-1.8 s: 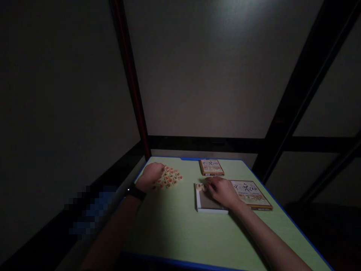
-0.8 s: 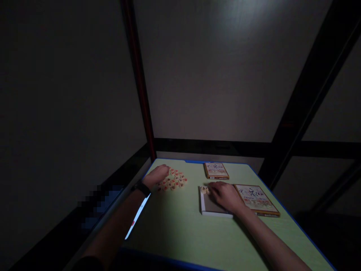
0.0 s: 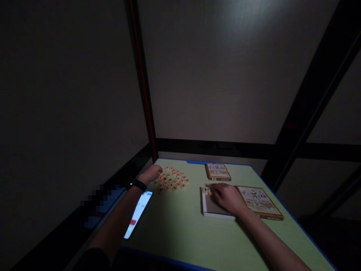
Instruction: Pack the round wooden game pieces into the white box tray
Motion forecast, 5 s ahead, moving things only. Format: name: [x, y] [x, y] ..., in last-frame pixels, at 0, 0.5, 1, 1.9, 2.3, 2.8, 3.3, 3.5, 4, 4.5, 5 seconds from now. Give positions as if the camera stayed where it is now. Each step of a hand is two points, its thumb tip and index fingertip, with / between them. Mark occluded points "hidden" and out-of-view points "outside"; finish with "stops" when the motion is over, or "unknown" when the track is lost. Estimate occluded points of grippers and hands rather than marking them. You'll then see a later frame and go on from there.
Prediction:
round wooden game piece: hidden hidden hidden [209, 182] [217, 185] [216, 188] hidden hidden hidden [214, 199] [208, 195]
round wooden game piece: hidden hidden hidden [206, 183] [206, 185] [209, 189] [209, 194] [206, 196] [206, 196] stops
left hand: [157, 174]/[162, 175] [166, 174]/[168, 175] [169, 180]/[170, 181] [210, 188]/[208, 184] [212, 190]/[207, 185] [211, 194]/[208, 191] [204, 190]/[209, 185] [198, 186]/[205, 186] [201, 188]/[207, 189] stops
right hand: [214, 190]/[212, 193] [215, 190]/[213, 193] [215, 190]/[213, 193] [214, 188]/[206, 180] [215, 188]/[212, 183] [213, 185]/[214, 190] [208, 192]/[213, 199] [208, 196]/[210, 202] [207, 201]/[209, 202] [215, 205]/[209, 201] [209, 197]/[205, 194]

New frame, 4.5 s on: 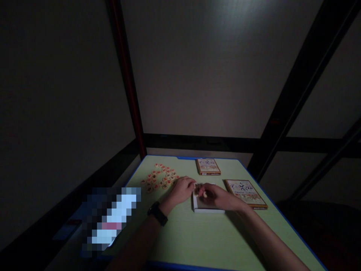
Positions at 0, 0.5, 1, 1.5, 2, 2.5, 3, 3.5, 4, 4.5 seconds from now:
round wooden game piece: [205, 194] [199, 191] stops
left hand: [192, 183]/[197, 185] [192, 183]/[197, 186] [192, 183]/[197, 185] [192, 183]/[197, 185] [192, 182]/[196, 183] [184, 174]/[188, 173] [161, 183]/[163, 181] [148, 184]/[152, 181] [140, 178]/[147, 175] [146, 188]/[148, 189]
right hand: [206, 200]/[200, 197] [200, 192]/[195, 189] [198, 195]/[192, 188] [198, 195]/[193, 187] [199, 193]/[196, 187] [209, 182]/[205, 180] stops

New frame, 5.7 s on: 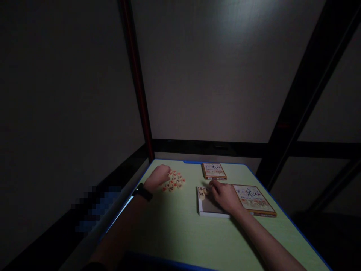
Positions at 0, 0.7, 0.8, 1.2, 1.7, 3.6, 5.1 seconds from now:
round wooden game piece: hidden [208, 183] [208, 183] [208, 185] [210, 185] [203, 195] [202, 195]
round wooden game piece: hidden [203, 181] [203, 181] [203, 181] [200, 182] [200, 184] [209, 197]
left hand: [166, 176]/[168, 176] [208, 186]/[203, 181] [208, 186]/[202, 180] [208, 187]/[203, 181] [208, 187]/[202, 181] [202, 189]/[203, 184] [199, 188]/[202, 185]
right hand: [214, 186]/[210, 186] [209, 186]/[205, 182] [209, 186]/[204, 182] [208, 188]/[203, 183] [208, 186]/[206, 183] [208, 200]/[208, 197] [212, 200]/[207, 202]

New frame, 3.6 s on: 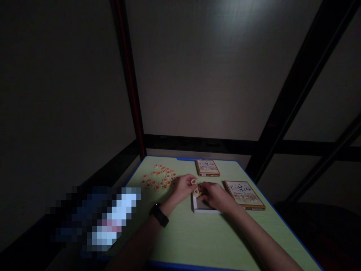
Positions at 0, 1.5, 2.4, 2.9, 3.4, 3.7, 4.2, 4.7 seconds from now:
round wooden game piece: [193, 181] [202, 194] [201, 192] stops
left hand: [195, 186]/[197, 181] [192, 185]/[196, 182] [193, 186]/[197, 184] [191, 183]/[197, 181] [141, 180]/[148, 178] [141, 183]/[146, 182] [154, 175]/[159, 176] [174, 174]/[176, 173]
right hand: [202, 197]/[202, 194] [206, 197]/[201, 199] [205, 196]/[201, 192] [205, 194]/[203, 190] [207, 185]/[207, 185] stops

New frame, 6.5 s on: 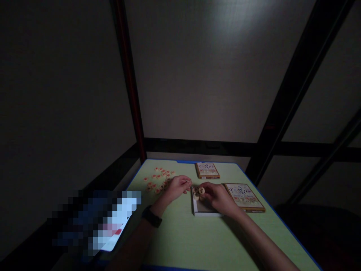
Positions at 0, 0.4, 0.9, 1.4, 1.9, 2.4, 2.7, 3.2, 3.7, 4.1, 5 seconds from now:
round wooden game piece: [201, 190] [201, 203] [201, 204] [198, 202] hidden hidden hidden hidden hidden [197, 201] [197, 201]
round wooden game piece: [188, 181] [191, 183] [192, 184] [192, 184] [196, 190] [198, 202] [197, 202] [197, 201] [197, 200] [202, 196] [202, 197]
left hand: [193, 182]/[191, 182] [191, 184]/[193, 184] [192, 187]/[194, 185] [193, 187]/[194, 185] [203, 197]/[199, 190] [196, 180]/[194, 187] [196, 181]/[195, 190] [196, 183]/[196, 191] [194, 182]/[195, 189] [190, 180]/[192, 185] [191, 184]/[195, 186]
right hand: [205, 195]/[198, 193] [205, 209]/[195, 203] [203, 208]/[196, 201] [203, 208]/[195, 202] [200, 196]/[196, 187] [199, 206]/[194, 201] [199, 208]/[192, 198] [199, 206]/[192, 197] [200, 207]/[193, 194] [206, 202]/[201, 190] [209, 197]/[203, 188]

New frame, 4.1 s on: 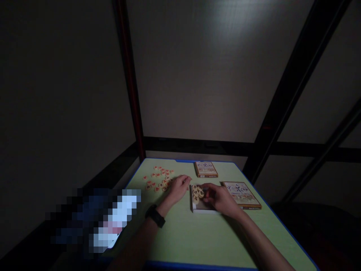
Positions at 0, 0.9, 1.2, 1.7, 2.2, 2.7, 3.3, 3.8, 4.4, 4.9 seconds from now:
round wooden game piece: hidden hidden hidden hidden hidden hidden [202, 190] [202, 200] stops
left hand: [189, 178]/[191, 184] [190, 183]/[194, 185] [168, 176]/[172, 177] [145, 187]/[151, 187] [148, 193]/[151, 192] [152, 186]/[156, 187] [202, 195]/[204, 190] [170, 175]/[173, 172] [163, 177]/[166, 174] [170, 181]/[173, 180]
right hand: [205, 200]/[200, 189] [208, 195]/[202, 187] [212, 186]/[206, 182] [208, 189]/[203, 187] [207, 191]/[202, 189] [208, 190]/[202, 189] [203, 189]/[204, 184] [206, 198]/[205, 199] [206, 203]/[204, 203] [209, 200]/[204, 201]

